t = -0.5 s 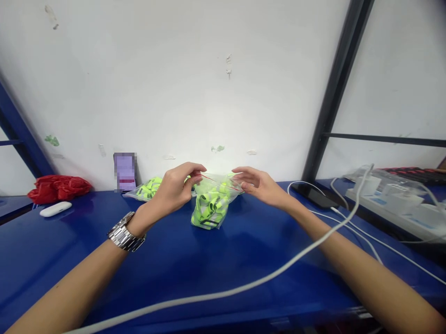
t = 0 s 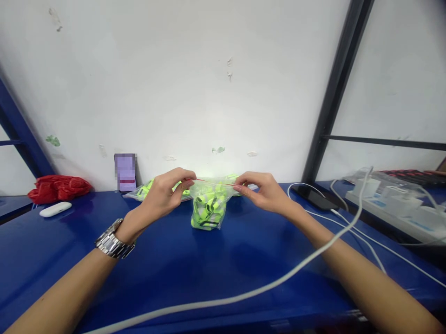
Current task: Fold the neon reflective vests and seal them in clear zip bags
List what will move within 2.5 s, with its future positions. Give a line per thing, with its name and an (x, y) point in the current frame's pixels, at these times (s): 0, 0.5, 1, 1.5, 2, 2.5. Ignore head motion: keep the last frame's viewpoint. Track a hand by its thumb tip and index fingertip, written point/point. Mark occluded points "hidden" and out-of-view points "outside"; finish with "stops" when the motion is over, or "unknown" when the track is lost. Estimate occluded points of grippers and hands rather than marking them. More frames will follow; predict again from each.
clear zip bag with folded neon vest: (210, 204) (218, 207) stops
left hand: (192, 182)/(196, 180) (193, 183)/(196, 170) (194, 184)/(191, 170) (194, 184)/(193, 170) (199, 185)/(202, 185) (195, 185)/(199, 188)
right hand: (236, 189)/(236, 190) (240, 183)/(242, 186) (243, 184)/(239, 168) (242, 186)/(238, 176) (239, 187)/(240, 189) (240, 188)/(241, 192)

